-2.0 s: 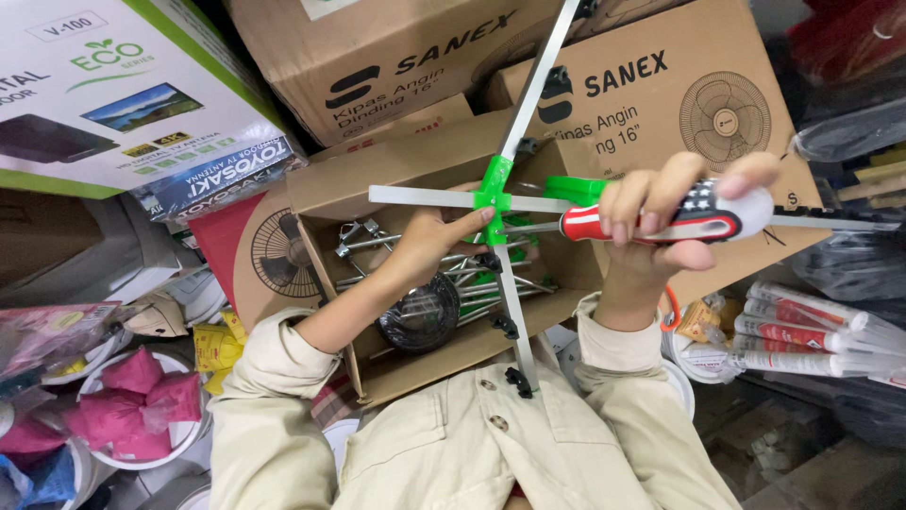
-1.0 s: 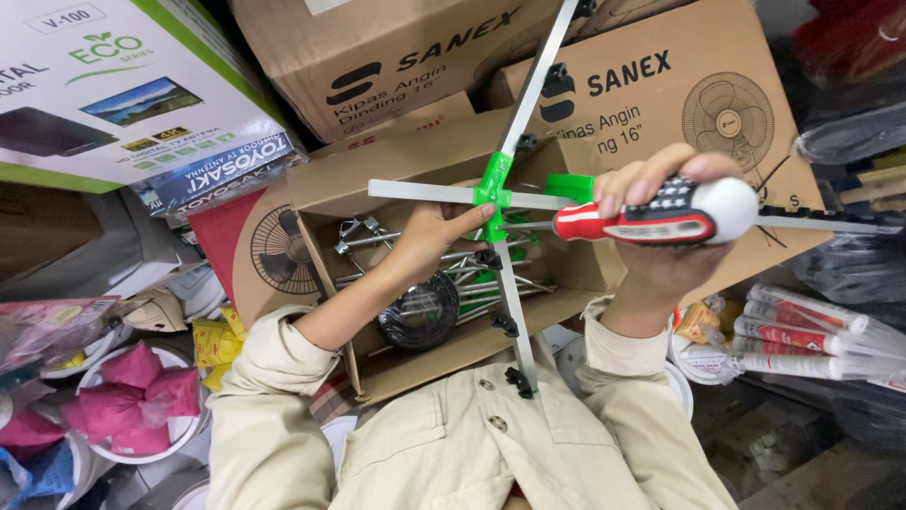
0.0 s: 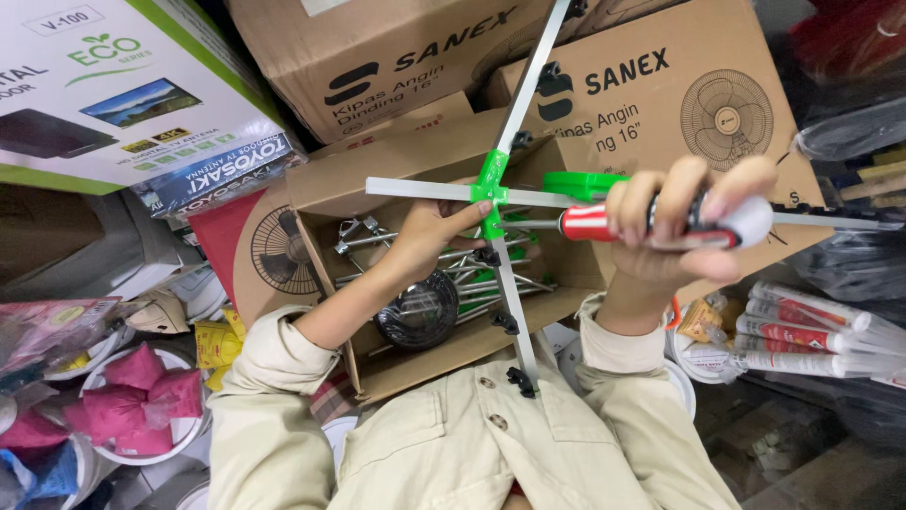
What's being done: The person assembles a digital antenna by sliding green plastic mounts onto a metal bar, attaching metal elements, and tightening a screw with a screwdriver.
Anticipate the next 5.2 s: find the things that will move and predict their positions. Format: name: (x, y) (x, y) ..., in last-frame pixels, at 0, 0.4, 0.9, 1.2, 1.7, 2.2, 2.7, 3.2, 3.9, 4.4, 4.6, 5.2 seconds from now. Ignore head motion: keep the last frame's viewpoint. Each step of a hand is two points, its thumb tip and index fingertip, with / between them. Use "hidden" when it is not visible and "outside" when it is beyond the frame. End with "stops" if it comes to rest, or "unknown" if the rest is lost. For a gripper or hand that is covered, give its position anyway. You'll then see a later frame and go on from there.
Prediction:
screwdriver with stars-and-stripes handle: (640, 222) (644, 234) (643, 185) (640, 228) (630, 234) (646, 189) (628, 256) (648, 217) (657, 209) (547, 278) (527, 275) (468, 266)
right hand: (733, 292)/(718, 206) (703, 272)/(741, 193) (703, 212)/(743, 143) (700, 268)/(703, 201) (691, 285)/(701, 194) (701, 205)/(728, 140) (634, 277)/(665, 222) (717, 255)/(756, 179) (700, 244)/(760, 163) (533, 296)/(536, 263) (517, 287)/(505, 252) (546, 240)/(545, 227)

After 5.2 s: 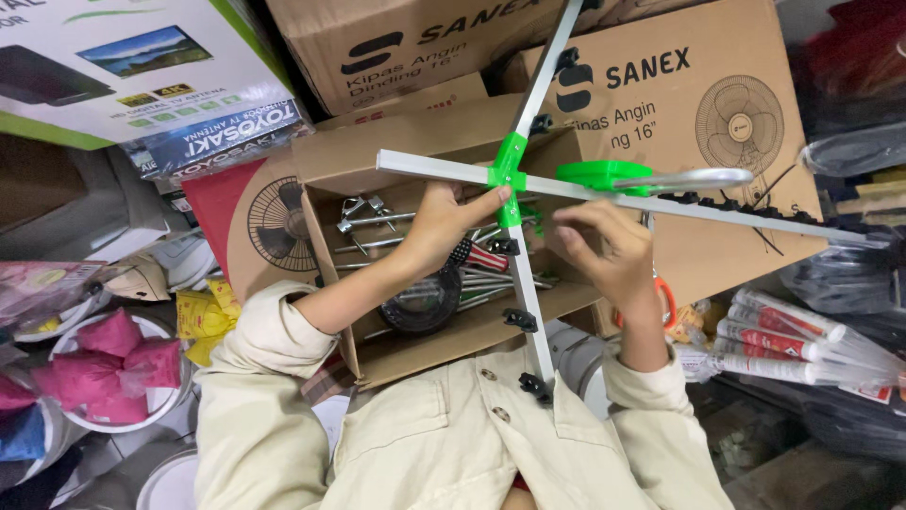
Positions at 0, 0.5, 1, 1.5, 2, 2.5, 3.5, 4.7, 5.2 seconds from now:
silver antenna frame with green mounts: (508, 180) (513, 191) (514, 190) (519, 177) (541, 200) (605, 159) (522, 214) stops
left hand: (505, 194)/(505, 178) (503, 214)/(508, 173) (503, 232)/(507, 203) (506, 211)/(512, 206) (519, 215)/(536, 160) (486, 152)/(506, 106) (521, 193)/(551, 199) (519, 176)/(547, 198) (518, 184)/(545, 198)
right hand: (560, 233)/(560, 220) (516, 248)/(542, 189) (516, 279)/(538, 205) (549, 247)/(534, 219) (580, 253)/(579, 216) (709, 115)/(659, 119) (550, 209)/(562, 192) (559, 197)/(546, 187) (543, 204)/(552, 189)

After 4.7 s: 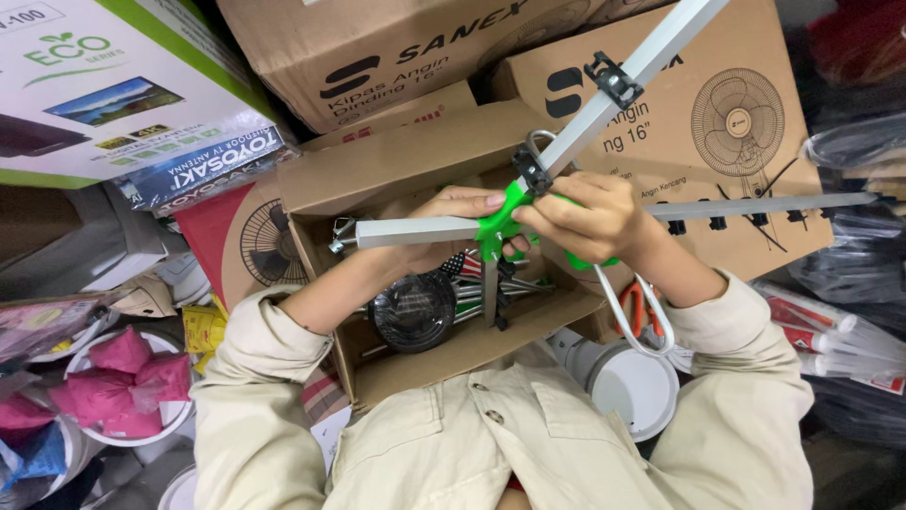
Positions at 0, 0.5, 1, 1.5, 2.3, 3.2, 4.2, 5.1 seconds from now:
right hand: (538, 214)/(523, 206) (523, 222)/(529, 207) (520, 226)/(531, 211) (522, 224)/(527, 213) (542, 220)/(533, 212) (529, 224)/(528, 208) (535, 224)/(525, 211) (537, 221)/(524, 212)

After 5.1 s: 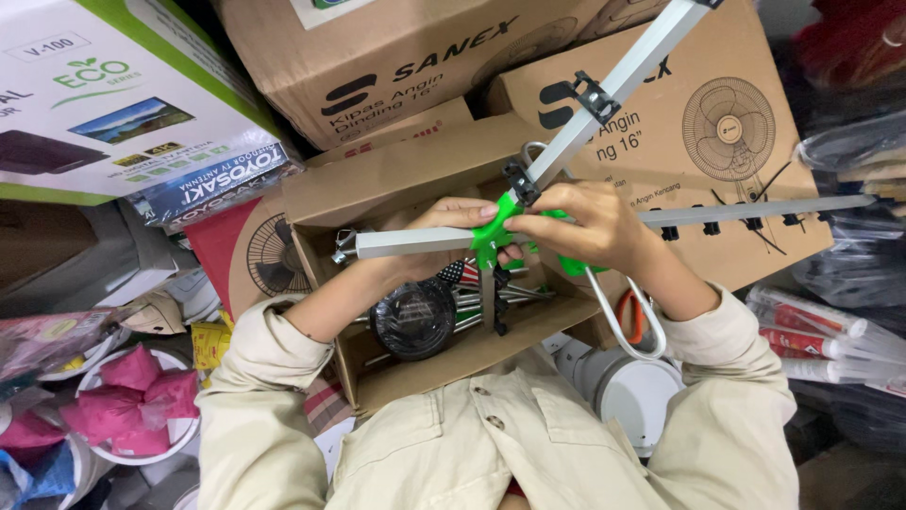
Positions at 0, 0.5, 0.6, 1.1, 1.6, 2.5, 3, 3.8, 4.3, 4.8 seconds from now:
right hand: (529, 229)/(515, 221) (515, 228)/(517, 216) (513, 230)/(517, 215) (513, 229)/(516, 216) (512, 231)/(515, 214) (531, 234)/(515, 222) (521, 226)/(516, 211) (523, 243)/(511, 227) (511, 247)/(508, 228) (521, 241)/(505, 236)

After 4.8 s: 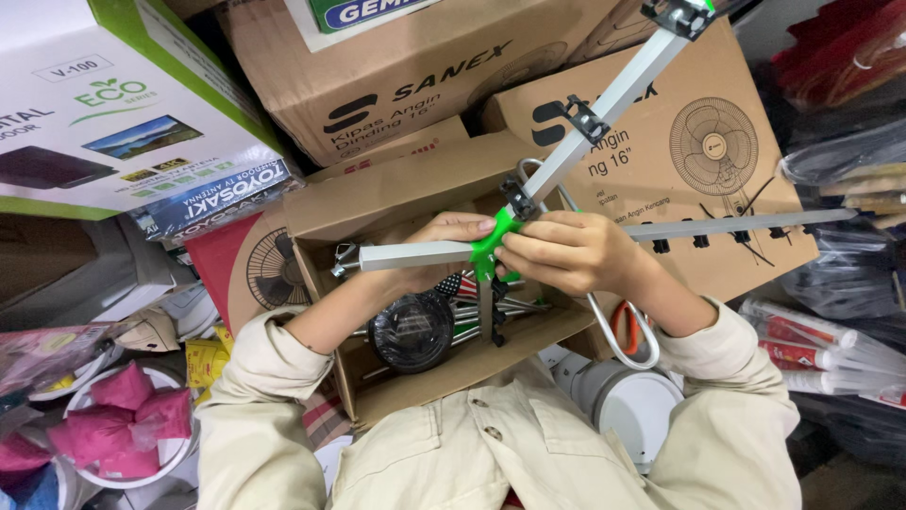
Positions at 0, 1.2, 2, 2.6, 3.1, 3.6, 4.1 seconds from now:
left hand: (488, 222)/(509, 237) (488, 222)/(507, 236) (481, 217)/(508, 232) (484, 222)/(505, 242) (485, 223)/(508, 241) (482, 221)/(504, 241) (491, 240)/(509, 248)
right hand: (517, 254)/(502, 249) (511, 270)/(505, 258) (577, 336)/(569, 331) (523, 254)/(522, 238) (520, 249)/(523, 238) (585, 298)/(590, 302) (580, 232)/(578, 158)

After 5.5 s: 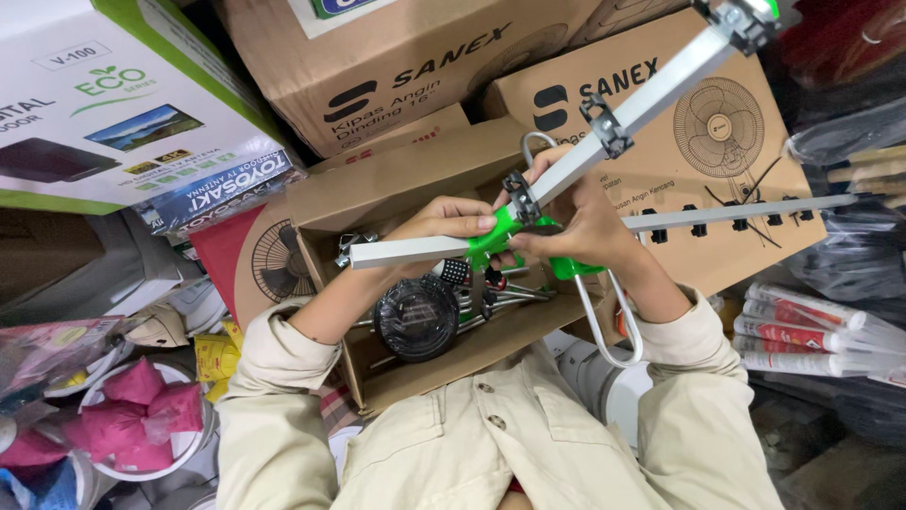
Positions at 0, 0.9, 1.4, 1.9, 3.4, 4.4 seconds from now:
silver antenna frame with green mounts: (493, 239) (495, 245) (495, 243) (488, 226) (486, 222) (497, 235)
left hand: (489, 220)/(510, 234) (491, 231)/(511, 237) (491, 227)/(517, 225) (481, 201)/(504, 217) (484, 235)/(473, 216) (494, 249)/(482, 229)
right hand: (514, 243)/(531, 176) (535, 233)/(522, 184) (510, 208)/(509, 166) (498, 180)/(506, 151) (497, 195)/(512, 155) (506, 179)/(528, 161)

